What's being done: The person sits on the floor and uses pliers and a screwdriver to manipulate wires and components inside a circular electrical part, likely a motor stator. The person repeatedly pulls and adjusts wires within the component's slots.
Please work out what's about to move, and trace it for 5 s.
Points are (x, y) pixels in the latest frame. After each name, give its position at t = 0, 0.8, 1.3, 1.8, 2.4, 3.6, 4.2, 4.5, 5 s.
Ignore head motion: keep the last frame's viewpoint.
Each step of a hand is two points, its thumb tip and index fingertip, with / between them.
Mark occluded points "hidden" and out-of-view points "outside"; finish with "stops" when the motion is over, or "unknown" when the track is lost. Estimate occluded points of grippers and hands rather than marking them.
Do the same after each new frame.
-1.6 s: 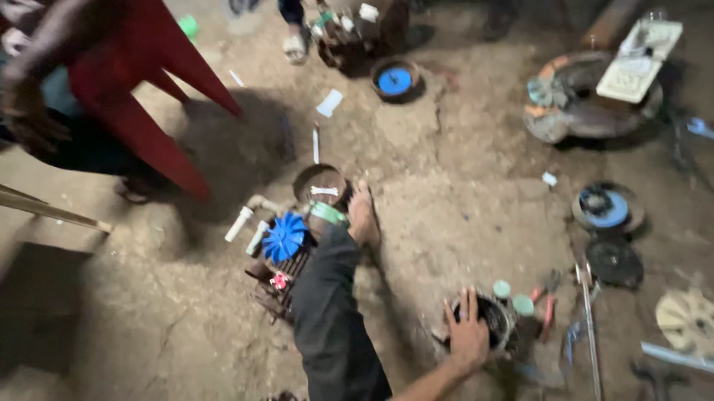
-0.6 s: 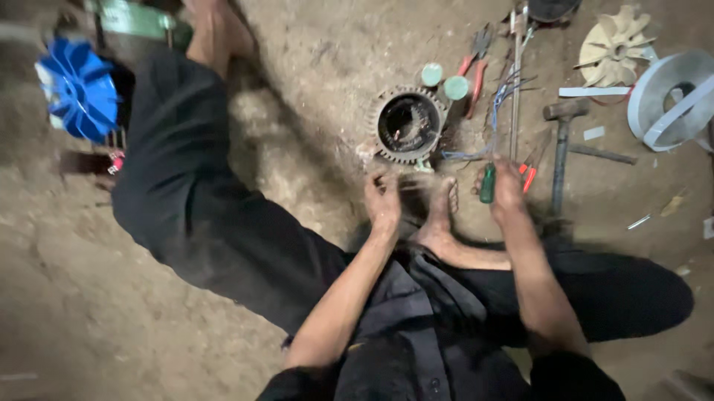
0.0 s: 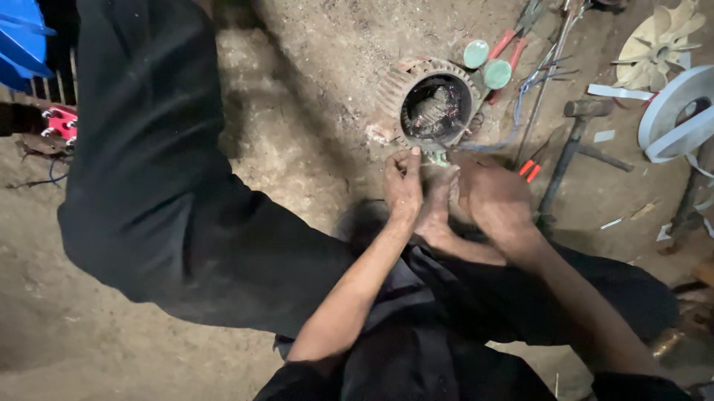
green-handled screwdriver: (452, 151) (459, 169) (464, 152) (451, 161) (458, 159) (451, 162) (443, 160) (448, 142) (498, 195)
left hand: (416, 151)/(408, 155) (421, 155)/(389, 143) (425, 150)/(395, 141) (420, 149)/(396, 140) (423, 148)/(397, 137) (421, 147)/(399, 138) (419, 147)/(397, 133) (418, 145)/(393, 132) (408, 152)/(400, 149)
right hand: (464, 178)/(459, 161) (460, 182)/(461, 158) (458, 173)/(457, 158) (448, 181)/(451, 160) (464, 181)/(462, 160) (453, 181)/(450, 156) (445, 176)/(448, 157) (454, 147)/(458, 131) (517, 171)/(511, 171)

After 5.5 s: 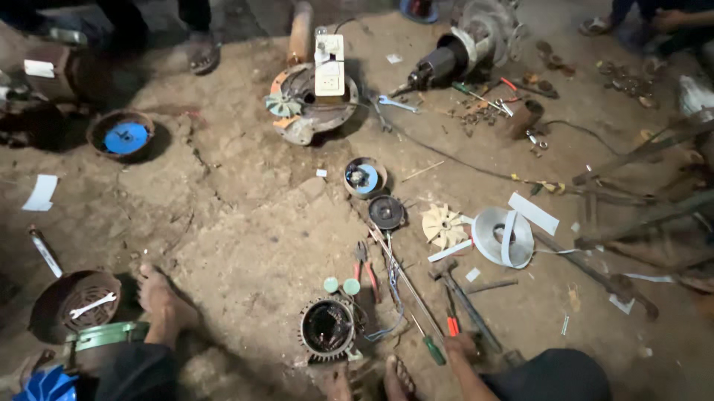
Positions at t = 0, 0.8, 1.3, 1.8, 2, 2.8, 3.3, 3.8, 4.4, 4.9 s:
orange-handled snips: (452, 320) (370, 347) (379, 345) (372, 360) (363, 362) (353, 354) (363, 362) (360, 359) (359, 363) (353, 353)
left hand: (356, 342)/(360, 344) (362, 343)/(376, 357) (377, 362)/(378, 357) (392, 367)/(402, 373) (384, 366)/(394, 365) (373, 358)/(386, 352) (384, 364)/(394, 361) (382, 366)/(386, 362) (376, 364)/(387, 363) (360, 358)/(380, 353)
right hand: (421, 310)/(421, 319) (376, 364)/(368, 355) (414, 363)/(404, 341) (392, 357)/(379, 354) (376, 353)/(381, 359) (366, 338)/(375, 342) (367, 358)/(372, 362) (364, 347)/(368, 351) (358, 373)/(361, 375) (364, 374)/(375, 384)

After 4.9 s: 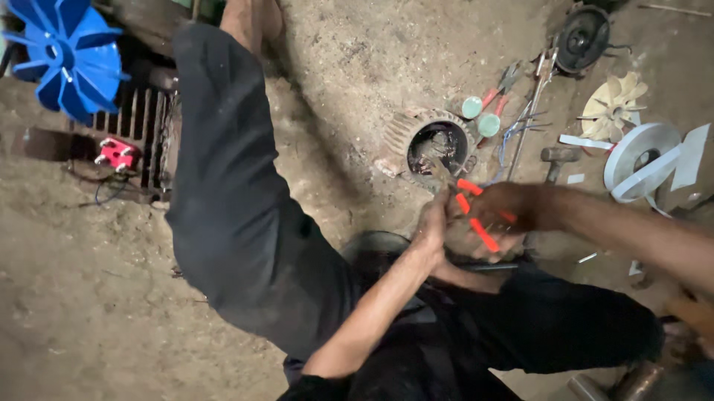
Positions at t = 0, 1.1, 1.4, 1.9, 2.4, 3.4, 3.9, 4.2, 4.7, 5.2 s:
orange-handled snips: (460, 190) (452, 208) (457, 202) (455, 198) (451, 200) (440, 200) (491, 218) (508, 217) (509, 226) (508, 229)
left hand: (448, 192)/(468, 197) (469, 210)/(459, 207) (467, 191)/(470, 207) (460, 178)/(472, 184) (457, 185)/(471, 192) (469, 208)/(464, 216) (429, 174)/(421, 157) (435, 162)/(427, 133) (430, 159)/(423, 147) (461, 194)/(435, 164)
right hand: (468, 222)/(465, 232) (452, 235)/(449, 238) (466, 227)/(459, 219) (464, 214)/(453, 207) (450, 229)/(444, 238) (439, 235)/(435, 239) (489, 244)/(489, 234) (501, 257)/(496, 254) (497, 263)/(492, 261) (499, 270)/(493, 267)

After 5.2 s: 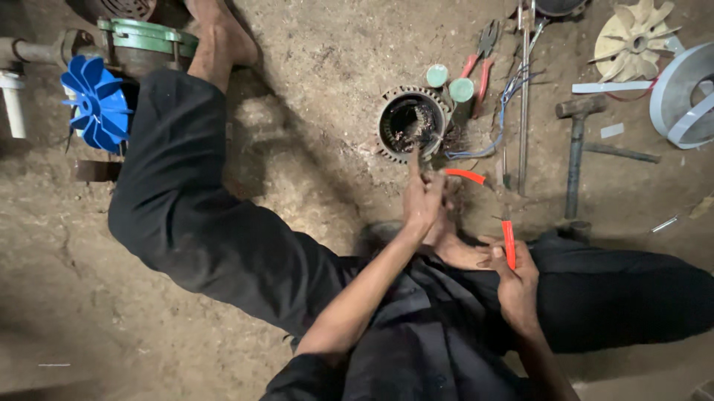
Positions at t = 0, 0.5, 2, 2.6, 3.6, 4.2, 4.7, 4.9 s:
green-handled screwdriver: (505, 173) (505, 173) (506, 172) (423, 161) (416, 163) (424, 155) (422, 162) (416, 157)
orange-handled snips: (500, 200) (492, 200) (505, 147) stops
left hand: (443, 171)/(414, 146) (453, 134)/(409, 132) (440, 194)/(437, 183) (403, 174)/(385, 171) (395, 161)/(379, 158) stops
right hand: (495, 246)/(491, 244) (490, 246)/(484, 245) (498, 184)/(508, 182) (436, 176)/(431, 162) (426, 171)/(431, 171) (437, 167)/(444, 162) (434, 178)/(440, 173) (426, 180)/(432, 168)

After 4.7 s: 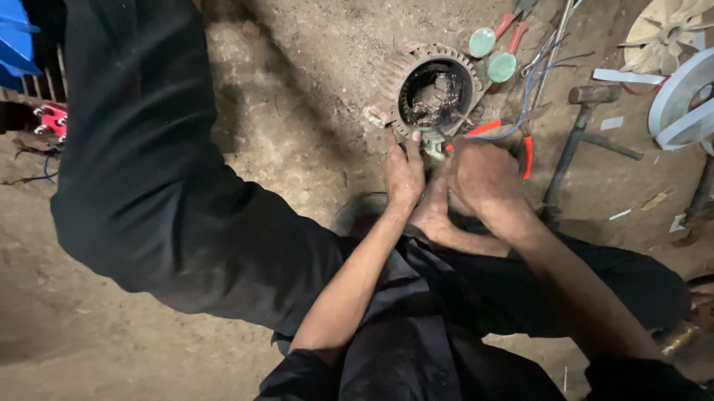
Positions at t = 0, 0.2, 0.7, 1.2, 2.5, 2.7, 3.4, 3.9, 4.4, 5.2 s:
green-handled screwdriver: (447, 141) (440, 134) (449, 143) (447, 139) (445, 145) (442, 135) (439, 131) (445, 140) (439, 128) (443, 142)
left hand: (416, 132)/(388, 123) (415, 135)/(386, 124) (416, 132)/(387, 121) (413, 133)/(386, 123) (411, 140)/(382, 124) (408, 138)/(378, 120) (399, 144)/(379, 128) (399, 144)/(383, 130) (412, 149)/(409, 127) (448, 149)/(463, 129)
right hand: (454, 160)/(460, 154) (444, 160)/(451, 147) (458, 164)/(454, 144) (448, 157)/(456, 153) (452, 150)/(459, 146) (447, 156)/(454, 147) (444, 141)/(447, 139) (455, 154)/(457, 156) (448, 128)/(460, 124) (511, 139)/(528, 136)

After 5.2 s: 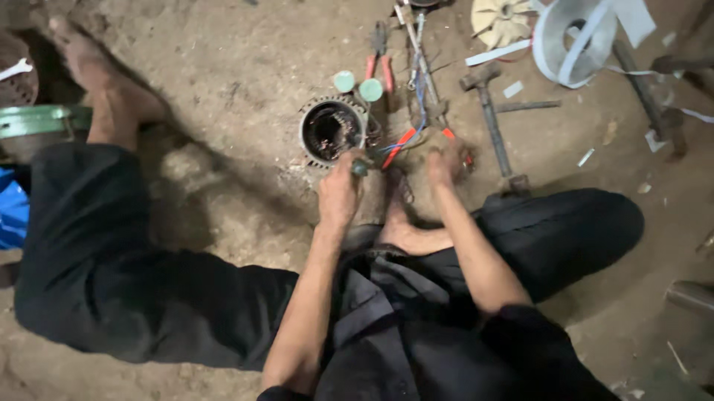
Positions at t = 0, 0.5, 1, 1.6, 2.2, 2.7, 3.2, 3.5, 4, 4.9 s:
green-handled screwdriver: (358, 167) (348, 171) (329, 176) (331, 167) (347, 141) (358, 141) (358, 148) (358, 148) (354, 157) (365, 144)
metal hammer: (490, 116) (484, 117) (477, 121) (469, 109) (389, 166) (424, 159) (484, 126) (476, 128) (456, 134) (456, 134)
left hand: (358, 171)/(359, 151) (352, 170)/(360, 153) (341, 182)/(337, 164) (342, 177)/(346, 159) (358, 154)/(352, 132) (355, 155)/(355, 131) (298, 154)/(275, 143) (302, 152)/(291, 141) (301, 151)/(290, 139) (306, 146)/(293, 134)
right hand: (432, 144)/(449, 135) (475, 144)/(502, 133) (460, 121)/(457, 127) (449, 118)/(443, 110) (397, 173)/(407, 163) (421, 162)/(425, 147) (472, 121)/(483, 127) (417, 105)/(423, 101) (354, 166)/(367, 169) (368, 152)/(373, 146)

